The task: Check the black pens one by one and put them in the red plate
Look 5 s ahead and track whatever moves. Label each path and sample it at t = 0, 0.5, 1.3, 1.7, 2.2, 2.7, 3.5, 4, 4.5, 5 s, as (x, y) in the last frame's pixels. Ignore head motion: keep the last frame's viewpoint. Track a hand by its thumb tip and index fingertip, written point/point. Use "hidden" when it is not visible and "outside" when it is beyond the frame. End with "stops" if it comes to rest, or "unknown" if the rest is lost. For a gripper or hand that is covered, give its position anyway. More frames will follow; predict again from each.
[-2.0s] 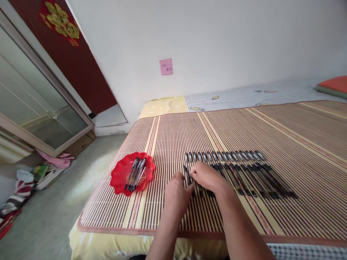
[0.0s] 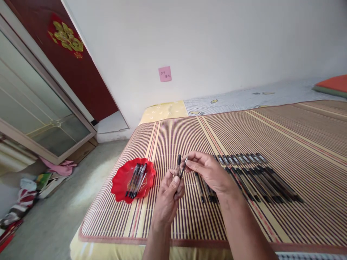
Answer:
black pen barrel: (178, 172) (178, 177) (178, 176) (178, 176) (180, 175) (183, 176) (185, 178) (186, 180) (188, 183) (189, 186)
black pen refill with silver tip: (183, 170) (213, 146) (207, 149) (206, 153) (187, 161) hidden hidden hidden hidden hidden
left hand: (179, 175)/(178, 176) (178, 176)/(180, 176) (178, 177)/(180, 176) (178, 180)/(179, 177) (178, 177)/(181, 178) (182, 177)/(185, 180) (184, 179)/(188, 183) (186, 181)/(188, 184) (191, 185)/(188, 186) (191, 185)/(189, 190)
right hand: (184, 163)/(182, 162) (229, 136)/(228, 138) (220, 140)/(219, 137) (217, 142)/(214, 138) (189, 161)/(182, 157) (189, 157)/(185, 158) (193, 153)/(187, 154) (191, 154)/(189, 157) (190, 156)/(186, 160) (187, 158)/(186, 164)

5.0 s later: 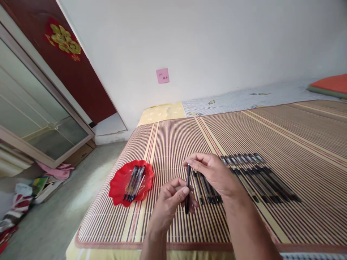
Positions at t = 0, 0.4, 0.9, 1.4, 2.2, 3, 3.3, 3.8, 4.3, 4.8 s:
black pen barrel: (188, 188) (166, 177) (163, 177) (166, 178) (176, 179) (175, 184) (165, 183) (132, 182) stops
clear and black pen cap: (186, 163) (186, 163) (179, 170) (176, 175) (185, 155) (178, 162) (169, 164) (133, 172) stops
left hand: (189, 187)/(188, 192) (170, 174)/(167, 180) (169, 173)/(166, 180) (172, 177)/(170, 180) (180, 181)/(177, 185) (182, 181)/(179, 187) (170, 179)/(170, 183) (134, 182)/(135, 183) (134, 183)/(135, 181) (142, 174)/(141, 171)
right hand: (185, 160)/(184, 166) (196, 167)/(186, 163) (182, 176)/(182, 178) (180, 175)/(179, 178) (185, 154)/(184, 156) (176, 164)/(176, 165) (191, 151)/(188, 153) (197, 147)/(194, 151) (201, 146)/(197, 149) (202, 165)/(200, 172)

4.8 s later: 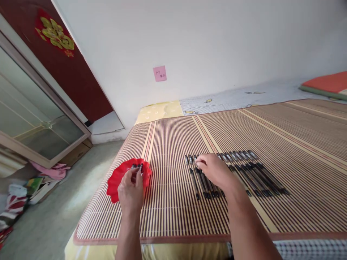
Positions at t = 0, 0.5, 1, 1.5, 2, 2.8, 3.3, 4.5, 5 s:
black pen barrel: (195, 184) (189, 184) (178, 182) (163, 174) (166, 174) (170, 176) (172, 176) (168, 181) (166, 179)
black pen refill with silver tip: hidden hidden (182, 177) (176, 169) (178, 167) (197, 149) (197, 149) (175, 161) hidden
left hand: (139, 172)/(139, 169) (172, 177)/(173, 178) (175, 187)/(176, 189) (175, 173)/(172, 177) (179, 177)/(175, 178) (171, 171)/(181, 173) (175, 174)/(183, 175) (172, 172)/(178, 178) (168, 173)/(171, 174)
right hand: (199, 163)/(197, 169) (195, 178)/(195, 182) (187, 180)/(185, 178) (177, 169)/(179, 173) (185, 149)/(182, 155) (209, 138)/(206, 140) (208, 139)/(204, 138) (172, 162)/(168, 165) (164, 165)/(166, 173)

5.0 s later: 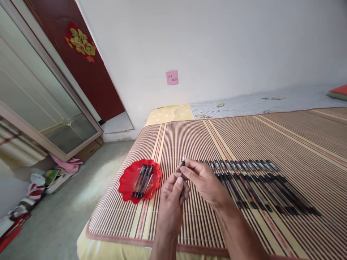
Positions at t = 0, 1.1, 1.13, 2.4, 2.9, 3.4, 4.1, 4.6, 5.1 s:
black pen barrel: (182, 182) (193, 184) (192, 182) (193, 182) (180, 177) (172, 176) (176, 177) (186, 181) (184, 182)
clear and black pen cap: (199, 165) (199, 165) (199, 165) (199, 165) (199, 165) (195, 168) (193, 166) (205, 154) (192, 166)
left hand: (183, 177)/(185, 178) (196, 180)/(199, 187) (195, 180)/(199, 186) (198, 181)/(199, 184) (184, 174)/(183, 177) (174, 171)/(176, 175) (179, 174)/(181, 175) (192, 177)/(193, 180) (190, 177)/(191, 180)
right hand: (179, 168)/(179, 176) (195, 160)/(195, 164) (196, 159)/(194, 162) (198, 158)/(194, 161) (200, 157)/(192, 153) (198, 168)/(192, 167) (191, 170)/(187, 166) (208, 152)/(206, 147) (194, 163)/(190, 159)

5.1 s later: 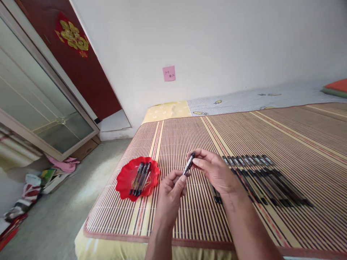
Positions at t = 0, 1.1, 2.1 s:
black pen barrel: (182, 178) (140, 178) (139, 179)
clear and black pen cap: (190, 162) (144, 165) (141, 168)
left hand: (188, 174)/(188, 176) (141, 176)/(142, 178) (133, 172)/(134, 174)
right hand: (191, 159)/(187, 156) (190, 156)/(188, 154) (217, 142)/(215, 143)

